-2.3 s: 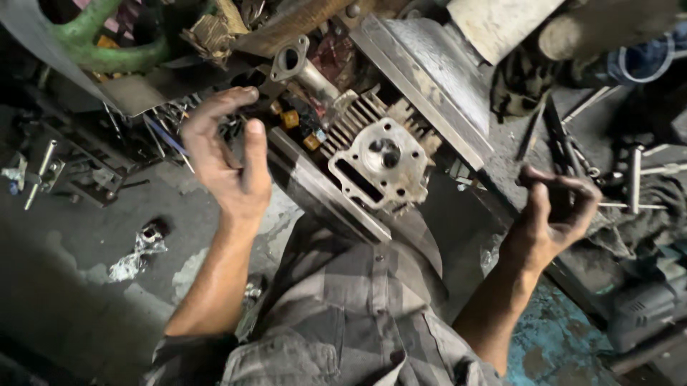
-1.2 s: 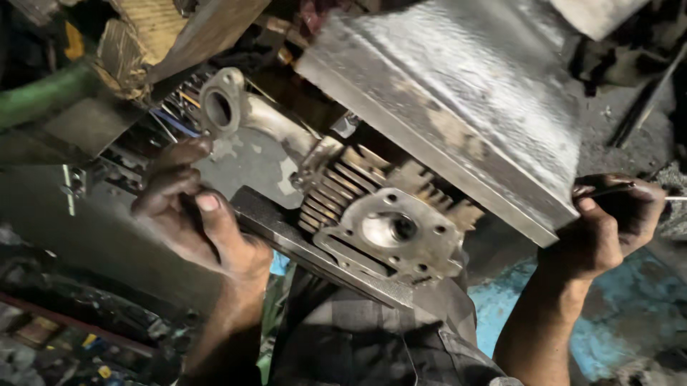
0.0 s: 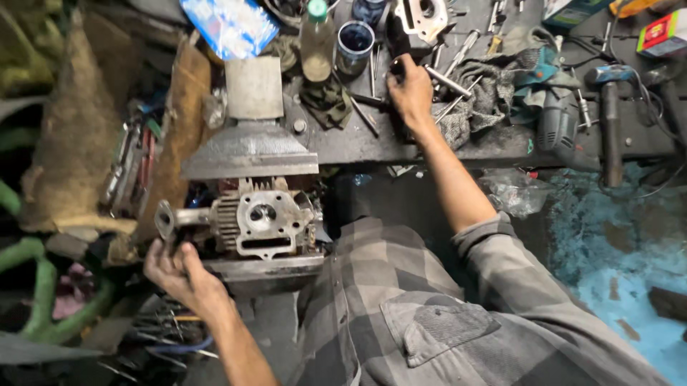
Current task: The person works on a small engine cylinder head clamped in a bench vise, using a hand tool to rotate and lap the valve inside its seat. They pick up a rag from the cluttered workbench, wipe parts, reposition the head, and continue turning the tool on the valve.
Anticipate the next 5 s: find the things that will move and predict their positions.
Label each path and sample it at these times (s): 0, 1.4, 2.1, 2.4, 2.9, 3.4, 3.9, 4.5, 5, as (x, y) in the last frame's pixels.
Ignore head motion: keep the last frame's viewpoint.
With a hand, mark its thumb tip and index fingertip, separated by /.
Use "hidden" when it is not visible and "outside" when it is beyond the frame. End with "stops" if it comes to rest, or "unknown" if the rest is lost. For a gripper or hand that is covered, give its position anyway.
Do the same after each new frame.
steel T-handle valve seat tool: (448, 81) (316, 219) (292, 205) (285, 202) (295, 200) (283, 202) (285, 201) (298, 195) (298, 194)
left hand: (188, 247)/(155, 243) (190, 237)/(167, 237) (200, 231)/(179, 229) (196, 236)/(176, 234) (189, 234)/(176, 234) (338, 245)/(338, 246) (289, 252)/(231, 230) (326, 212)/(311, 244) (323, 258)/(297, 240)
right hand: (389, 73)/(396, 58) (342, 235)/(302, 209) (307, 202)/(268, 222) (315, 184)/(276, 214) (287, 207)/(281, 192) (332, 204)/(264, 219) (305, 218)/(261, 200) (311, 192)/(258, 155) (334, 209)/(315, 199)

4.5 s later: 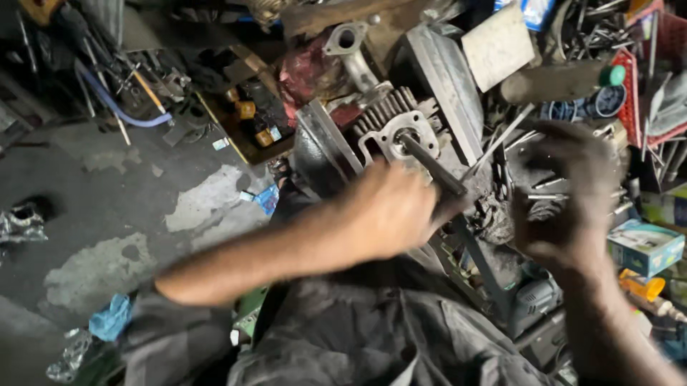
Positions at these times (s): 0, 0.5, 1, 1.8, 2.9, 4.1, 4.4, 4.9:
steel T-handle valve seat tool: (432, 166) (417, 157) (436, 168) (425, 186) (417, 158) (420, 161) (435, 169) (461, 177)
left hand: (444, 205)/(393, 204) (388, 223)/(391, 190) (562, 121)/(531, 104) (432, 150)/(445, 121) (387, 237)/(390, 214) (375, 231)/(374, 217) (546, 135)/(546, 85) (497, 162)/(418, 176)
right hand: (493, 198)/(520, 136) (435, 204)/(419, 176) (471, 189)/(487, 151) (431, 188)/(414, 159) (438, 204)/(416, 178) (446, 216)/(424, 185) (441, 166)/(439, 158) (478, 158)/(446, 140)

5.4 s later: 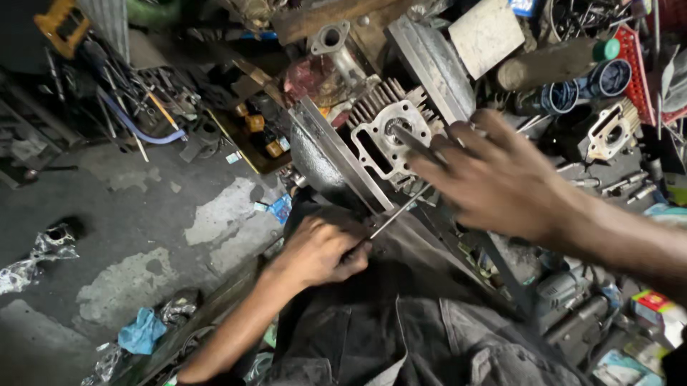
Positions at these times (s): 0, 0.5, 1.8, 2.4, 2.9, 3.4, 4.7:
steel T-handle valve seat tool: (419, 148) (426, 179) (451, 158) (580, 264) (517, 232) (528, 233) (528, 192)
dirty grey rag: (554, 213) (554, 213) (554, 213) (554, 213) (554, 213) (554, 213) (578, 272)
left hand: (364, 250)/(359, 237) (403, 191)/(414, 110) (452, 96)/(465, 57) (481, 44)/(483, 41) (236, 141)/(229, 139) (250, 103)/(230, 86) (425, 289)/(465, 235)
right hand: (445, 193)/(402, 141) (438, 188)/(415, 161) (463, 132)/(421, 130) (595, 271)/(562, 258) (493, 246)/(482, 237) (494, 254)/(506, 236) (502, 311)/(517, 288)

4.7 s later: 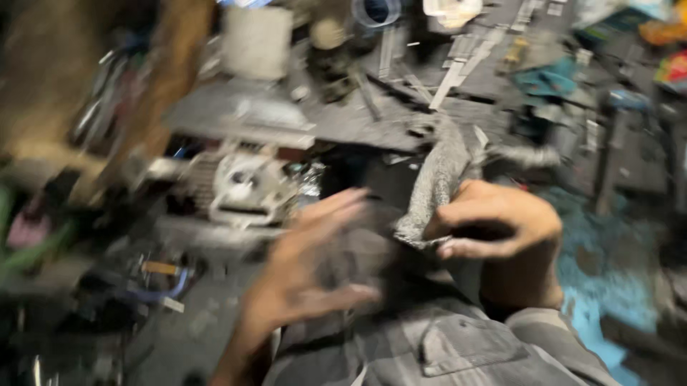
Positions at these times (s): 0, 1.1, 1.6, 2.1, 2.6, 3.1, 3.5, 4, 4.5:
dirty grey rag: (440, 177) (599, 250) (437, 231) (269, 167) (271, 180) (313, 173) (252, 181) (359, 174) (472, 142)
left hand: (358, 284)/(341, 219) (440, 261)/(457, 233) (400, 232)/(398, 192) (378, 223)/(385, 204) (372, 235)/(373, 207) (377, 220)/(386, 205) (352, 214)/(364, 204) (364, 220)/(369, 184) (417, 256)/(439, 229)
right hand: (453, 241)/(445, 212) outside (479, 242)/(464, 221) (296, 201)/(282, 187) (296, 186)/(262, 166) (312, 178)/(290, 149) (289, 219)/(257, 188) (394, 229)/(380, 200) (463, 115)/(475, 108)

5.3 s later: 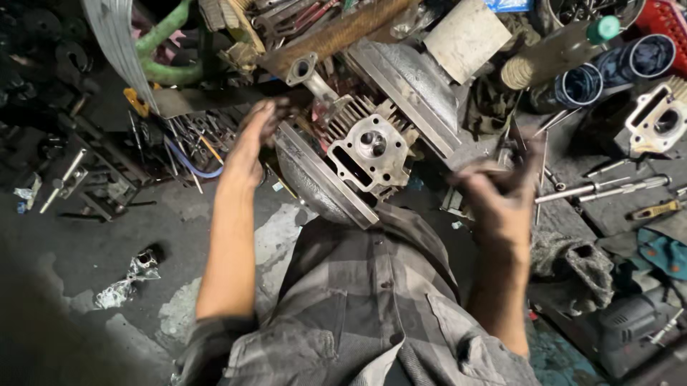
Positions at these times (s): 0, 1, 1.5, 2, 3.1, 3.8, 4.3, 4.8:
left hand: (270, 109)/(281, 108) (329, 106)/(327, 98) (331, 114)/(332, 107) (328, 112)/(330, 105) (330, 107)/(333, 103) (330, 103)/(336, 101) (329, 106)/(342, 106) (332, 100)/(342, 101)
right hand: (473, 180)/(514, 139) (379, 154)/(384, 162) (383, 159)/(388, 163) (363, 169)/(368, 148) (376, 179)/(370, 147) (370, 183)/(370, 144) (374, 187)/(371, 144) (374, 170)/(383, 157)

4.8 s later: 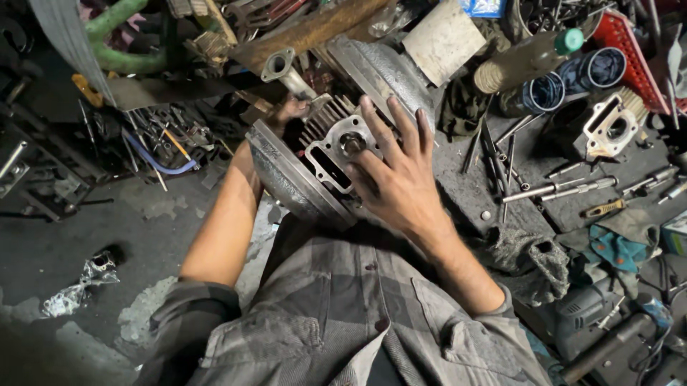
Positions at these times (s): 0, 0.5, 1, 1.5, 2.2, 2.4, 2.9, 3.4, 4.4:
small engine valve: (353, 146) (353, 144) (354, 143) (353, 146) (353, 146) (353, 149) hidden hidden (408, 256)
left hand: (307, 98)/(317, 99) (305, 97)/(316, 99) (307, 96)/(318, 99) (306, 97)/(317, 104) (311, 97)/(321, 106) (310, 102)/(320, 113) (310, 93)/(319, 102) (265, 109)/(268, 111) (372, 248)/(369, 244)
right hand: (351, 172)/(360, 159) (348, 162)/(357, 155) (352, 191)/(352, 144) (362, 197)/(368, 159) (416, 215)/(448, 227) (364, 192)/(362, 148) (349, 164)/(346, 137) unknown

